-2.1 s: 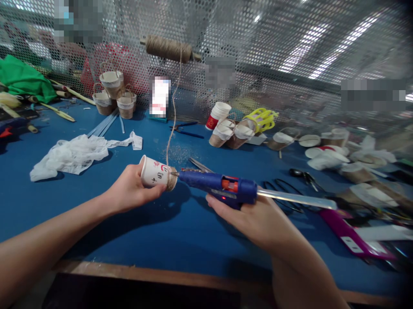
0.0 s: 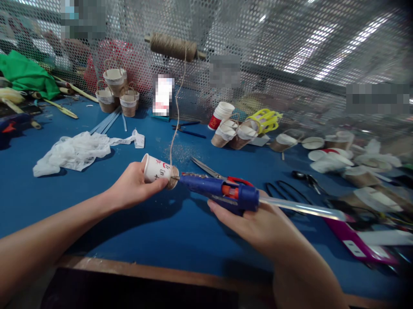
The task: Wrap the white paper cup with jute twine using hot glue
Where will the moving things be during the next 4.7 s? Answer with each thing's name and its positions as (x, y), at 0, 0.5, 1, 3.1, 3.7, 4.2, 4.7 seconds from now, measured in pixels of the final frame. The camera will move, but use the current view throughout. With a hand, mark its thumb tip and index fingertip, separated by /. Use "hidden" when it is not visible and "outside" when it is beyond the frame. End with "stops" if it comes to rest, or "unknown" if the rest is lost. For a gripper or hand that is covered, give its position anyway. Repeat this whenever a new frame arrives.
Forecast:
blue hot glue gun: (226, 192) (229, 192) (228, 193) hidden (242, 189) (239, 191) (232, 194)
left hand: (168, 181)/(170, 179) (167, 177)/(167, 181) (168, 176)/(170, 178) (167, 188)/(167, 191) (165, 188)/(165, 195) (170, 186)/(169, 189) (167, 182)/(170, 183)

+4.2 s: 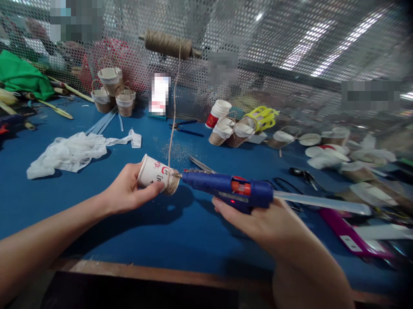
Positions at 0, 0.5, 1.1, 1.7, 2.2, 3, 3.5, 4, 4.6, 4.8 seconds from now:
white printed paper cup: (158, 175) (157, 174) (157, 172) (157, 175) (157, 174) (160, 178) (161, 185) (165, 191) stops
blue hot glue gun: (235, 189) (229, 192) (230, 188) (231, 183) (226, 161) (216, 160) (233, 166) stops
jute twine strand: (174, 120) (173, 120) (173, 120) (174, 119) (175, 116) (175, 114) (181, 115) (190, 121) (184, 117) (184, 116)
left hand: (166, 185)/(165, 188) (164, 182)/(166, 183) (163, 181)/(164, 184) (162, 185)/(162, 188) (162, 185)/(158, 188) (166, 189)/(162, 189) (167, 190)/(169, 188) (171, 197)/(173, 196) (172, 203)/(171, 201) (172, 204)/(169, 203)
right hand: (221, 194)/(217, 206) (233, 205)/(209, 205) unknown

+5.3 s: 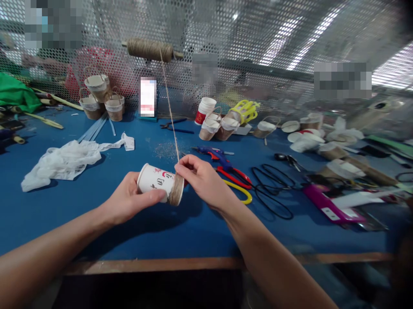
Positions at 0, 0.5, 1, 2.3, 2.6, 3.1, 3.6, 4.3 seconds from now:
left hand: (166, 193)/(167, 190) (167, 201)/(176, 196) (168, 177)/(168, 176) (174, 188)/(169, 182) (172, 187)/(168, 184) (171, 184)/(169, 179) (172, 184)/(171, 180) (171, 185)/(171, 184)
right hand: (174, 165)/(177, 171) (173, 166)/(176, 170) (170, 168)/(173, 171) (174, 165)/(177, 170) (172, 168)/(174, 172) (174, 165)/(178, 169) (170, 169)/(175, 174) (168, 173)/(170, 176)

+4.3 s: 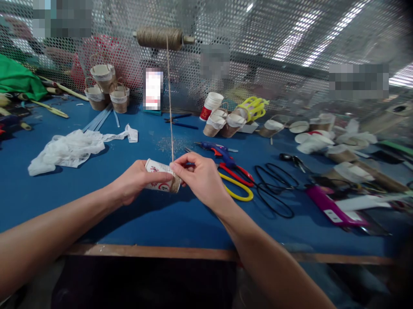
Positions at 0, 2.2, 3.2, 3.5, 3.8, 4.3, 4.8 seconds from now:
white printed paper cup: (163, 177) (168, 197) (159, 166) (160, 166) stops
jute twine strand: (170, 108) hidden (136, 119) stops
left hand: (174, 176)/(173, 176) (175, 194)/(179, 195) (160, 155)/(167, 155) (159, 155)/(166, 154) (167, 161)/(171, 155) (167, 163)/(172, 155) (168, 165)/(170, 157)

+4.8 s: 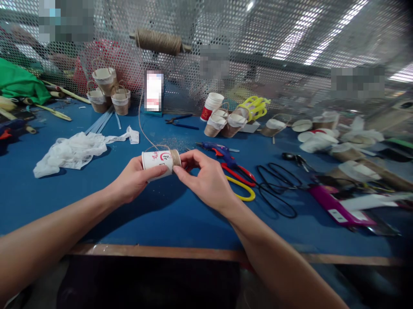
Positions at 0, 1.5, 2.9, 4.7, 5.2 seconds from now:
white printed paper cup: (161, 164) (171, 186) (166, 173) (161, 166) (161, 167)
blue hot glue gun: (223, 153) (223, 153) (229, 128) (223, 175) (223, 177)
jute twine strand: (139, 122) (143, 129) (143, 127) (145, 125) (145, 125)
left hand: (169, 166)/(171, 158) (173, 169)/(165, 196) (160, 161)/(168, 183) (154, 154)/(163, 173) (154, 154)/(165, 173)
right hand: (177, 168)/(177, 163) (167, 175)/(168, 168) (219, 145)/(219, 145) (218, 186)/(207, 190) (227, 181)/(209, 190)

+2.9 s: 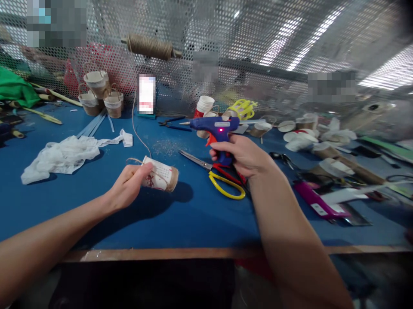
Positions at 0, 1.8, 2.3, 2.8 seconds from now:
white printed paper cup: (159, 175) (154, 168) stops
blue hot glue gun: (218, 130) (213, 174) (211, 176) hidden
left hand: (153, 163)/(162, 184) (148, 156)/(157, 175) stops
right hand: (210, 146)/(210, 146) (209, 185)/(200, 190) (217, 180)/(201, 190) unknown

